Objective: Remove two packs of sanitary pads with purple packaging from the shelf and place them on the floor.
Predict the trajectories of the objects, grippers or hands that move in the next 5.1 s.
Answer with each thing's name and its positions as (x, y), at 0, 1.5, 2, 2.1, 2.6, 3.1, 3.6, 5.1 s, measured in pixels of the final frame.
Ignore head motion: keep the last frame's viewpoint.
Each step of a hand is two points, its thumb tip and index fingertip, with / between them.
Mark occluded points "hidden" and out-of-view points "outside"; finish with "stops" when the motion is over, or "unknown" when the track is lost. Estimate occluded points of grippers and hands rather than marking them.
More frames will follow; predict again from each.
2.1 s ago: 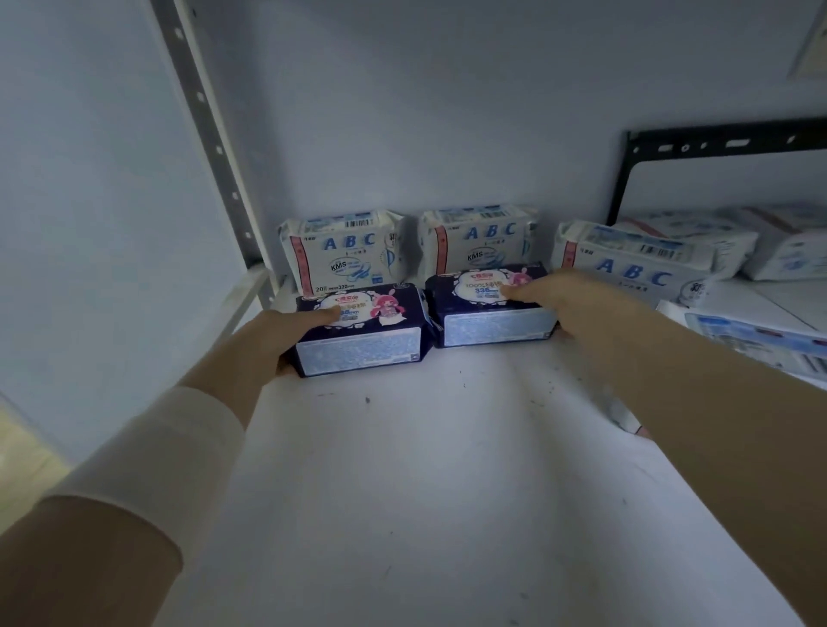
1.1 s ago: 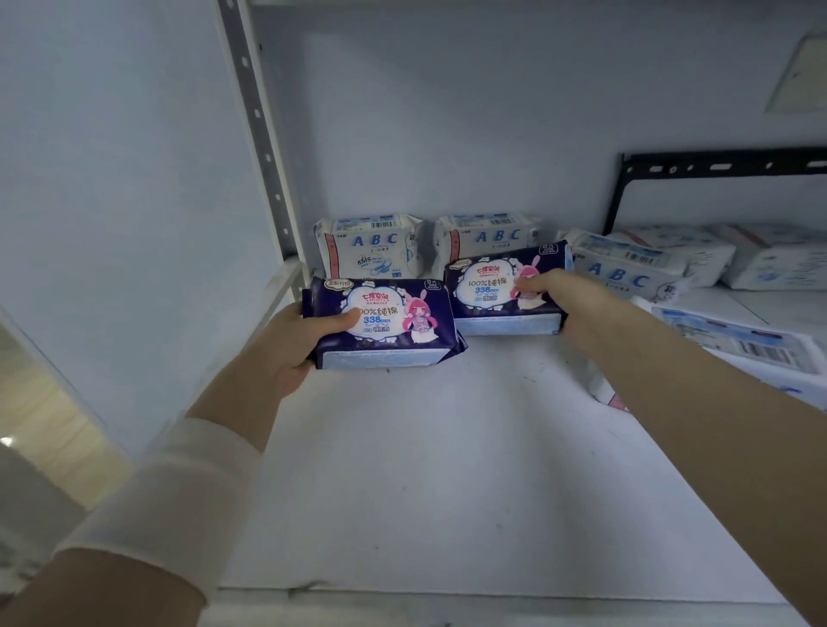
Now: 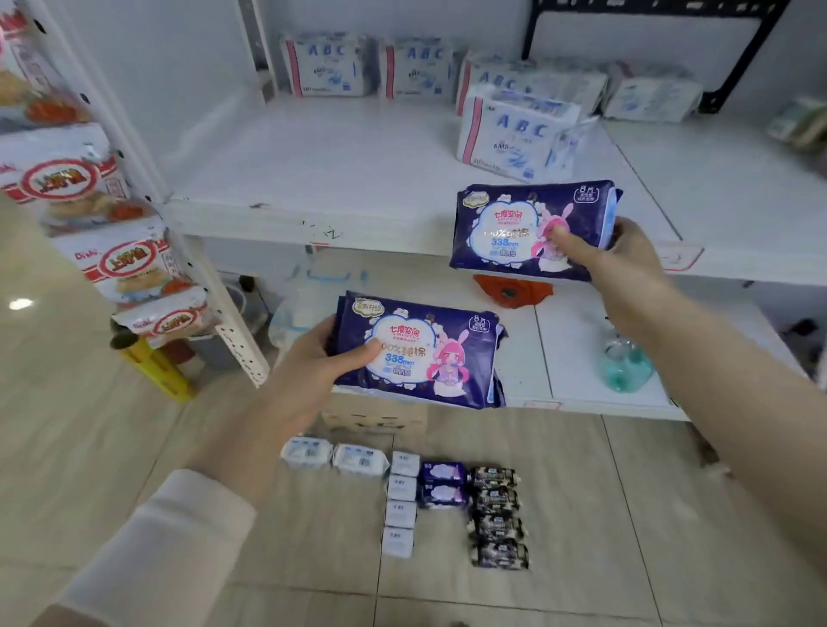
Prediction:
purple sanitary pad pack: (417, 350) (464, 571) (449, 576) (450, 577) (452, 579) (450, 583) (454, 580) (455, 561)
purple sanitary pad pack: (534, 231) (481, 526) (454, 537) (453, 537) (447, 538) (448, 538) (444, 532) (446, 528)
left hand: (382, 344)/(381, 317) (445, 575)/(437, 556) (437, 580)/(425, 560) (436, 582)/(426, 562) (436, 587)/(424, 558) (430, 593)/(425, 561) (441, 579)/(440, 561) (439, 559)/(440, 544)
right hand: (551, 224)/(579, 218) (487, 527)/(494, 501) (462, 534)/(464, 510) (460, 535)/(462, 511) (456, 547)/(457, 516) (459, 548)/(457, 517) (456, 539)/(455, 513) (461, 532)/(456, 514)

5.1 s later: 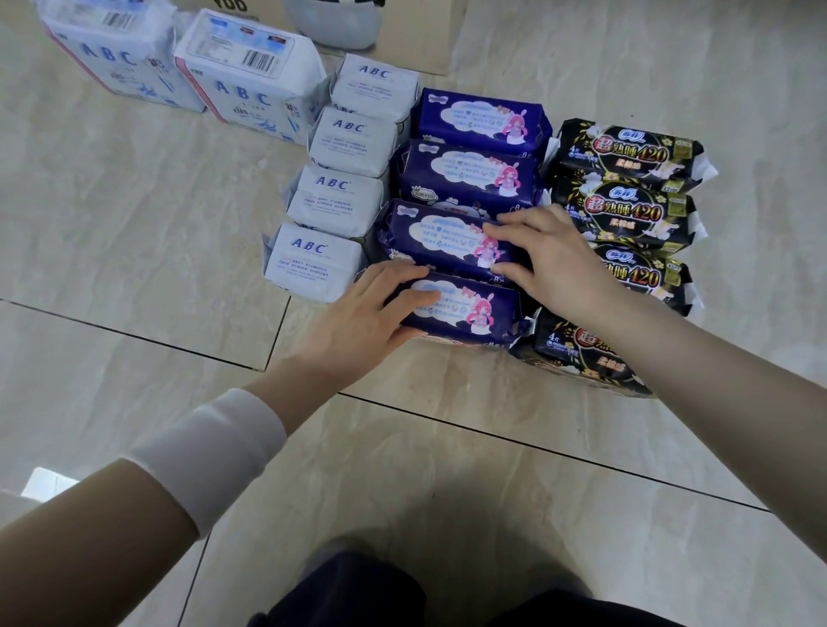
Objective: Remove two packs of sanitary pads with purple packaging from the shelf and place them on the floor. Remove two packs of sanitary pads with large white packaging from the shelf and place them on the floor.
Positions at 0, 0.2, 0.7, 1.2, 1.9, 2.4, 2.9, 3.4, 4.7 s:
purple sanitary pad pack: (456, 309) (449, 287) stops
left hand: (420, 321)/(428, 286) (418, 310)/(425, 266) unknown
right hand: (496, 273)/(490, 229) (498, 247)/(499, 203) unknown

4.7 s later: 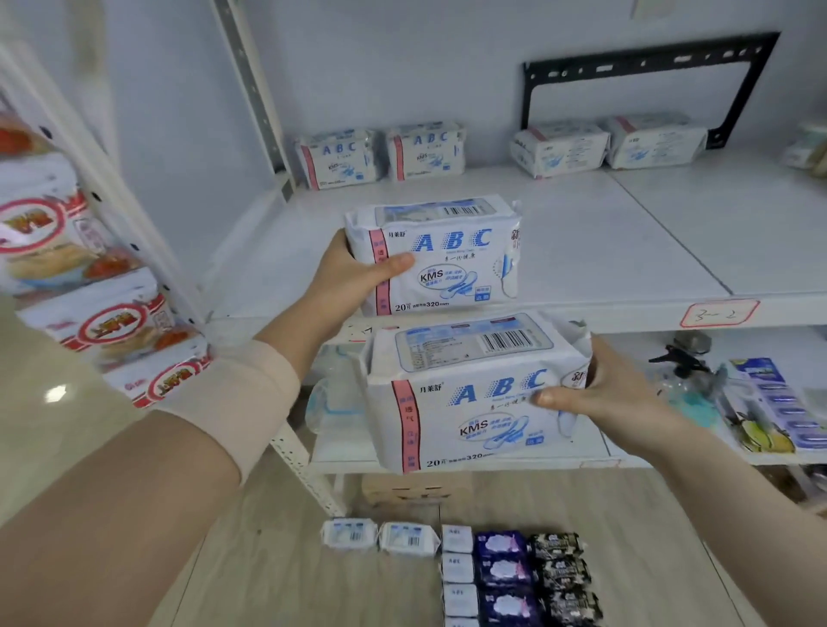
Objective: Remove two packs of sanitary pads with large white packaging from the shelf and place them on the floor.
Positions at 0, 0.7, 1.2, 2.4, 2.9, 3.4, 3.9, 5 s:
large white ABC pad pack: (476, 392) outside outside (344, 626) outside (339, 622) (345, 604) (344, 605)
large white ABC pad pack: (434, 256) (329, 497) (337, 543) (341, 576) (341, 578) (342, 578) (343, 570) (344, 567)
left hand: (410, 259)/(385, 233) (314, 504)/(306, 477) (323, 558)/(317, 520) (332, 591)/(324, 563) (332, 597)/(323, 561) (324, 569)/(322, 562) (326, 563)/(320, 564) (309, 565)/(303, 555)
right hand: (536, 407)/(528, 338) outside/(423, 626) outside outside/(369, 618) outside/(359, 615) outside/(366, 605) (353, 622)/(369, 591) (356, 623)/(380, 592)

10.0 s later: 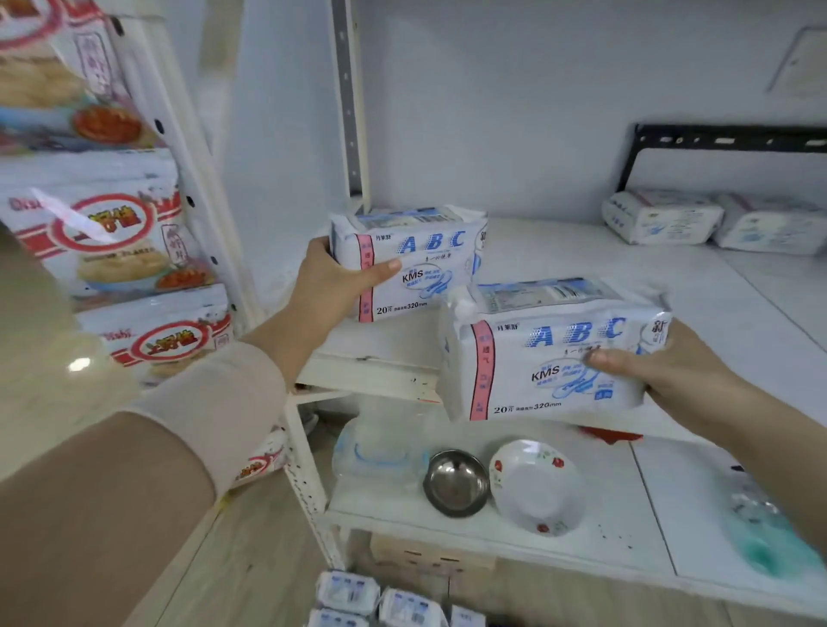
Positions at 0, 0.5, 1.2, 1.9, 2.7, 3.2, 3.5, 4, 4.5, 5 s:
large white ABC pad pack: (410, 262) (387, 420) outside outside outside outside outside outside outside outside
large white ABC pad pack: (553, 349) outside outside outside outside outside outside outside outside outside
left hand: (399, 265)/(371, 250) (364, 430)/(334, 374) outside/(356, 603) outside outside/(387, 626) outside/(391, 620) outside/(391, 624) outside outside outside
right hand: (600, 378)/(570, 325) outside/(534, 590) outside outside outside outside outside outside outside outside

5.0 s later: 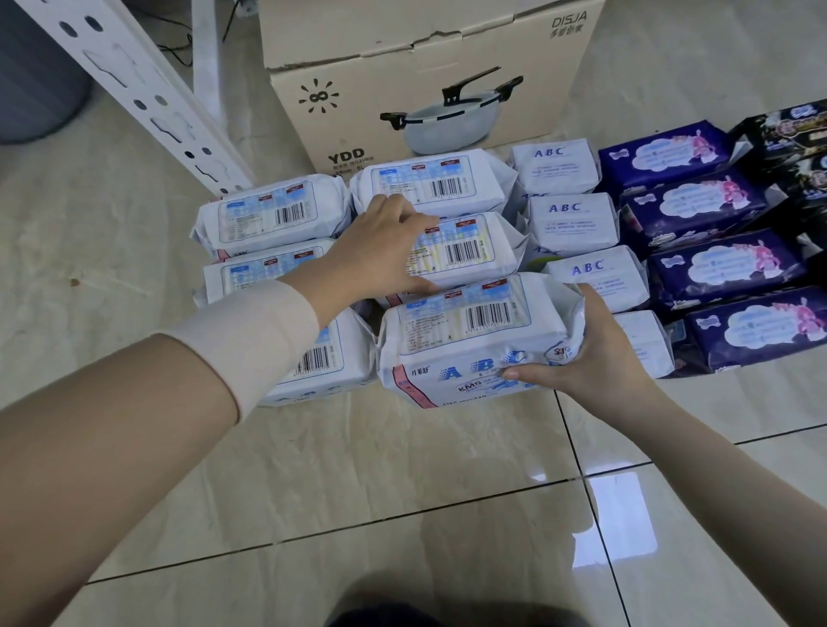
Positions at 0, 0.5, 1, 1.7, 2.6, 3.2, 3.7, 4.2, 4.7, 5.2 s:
large white ABC pad pack: (478, 340) (458, 329) (451, 328) (453, 330) (456, 329) stops
left hand: (440, 286)/(438, 211) (430, 273)/(438, 212) (429, 270)/(438, 211) (429, 270)/(438, 211) (431, 268)/(441, 208) (431, 255)/(433, 211) unknown
right hand: (506, 379)/(536, 300) (476, 353)/(524, 254) (469, 372)/(515, 285) (479, 357)/(514, 292) (482, 360)/(510, 293) (504, 331)/(542, 277) unknown

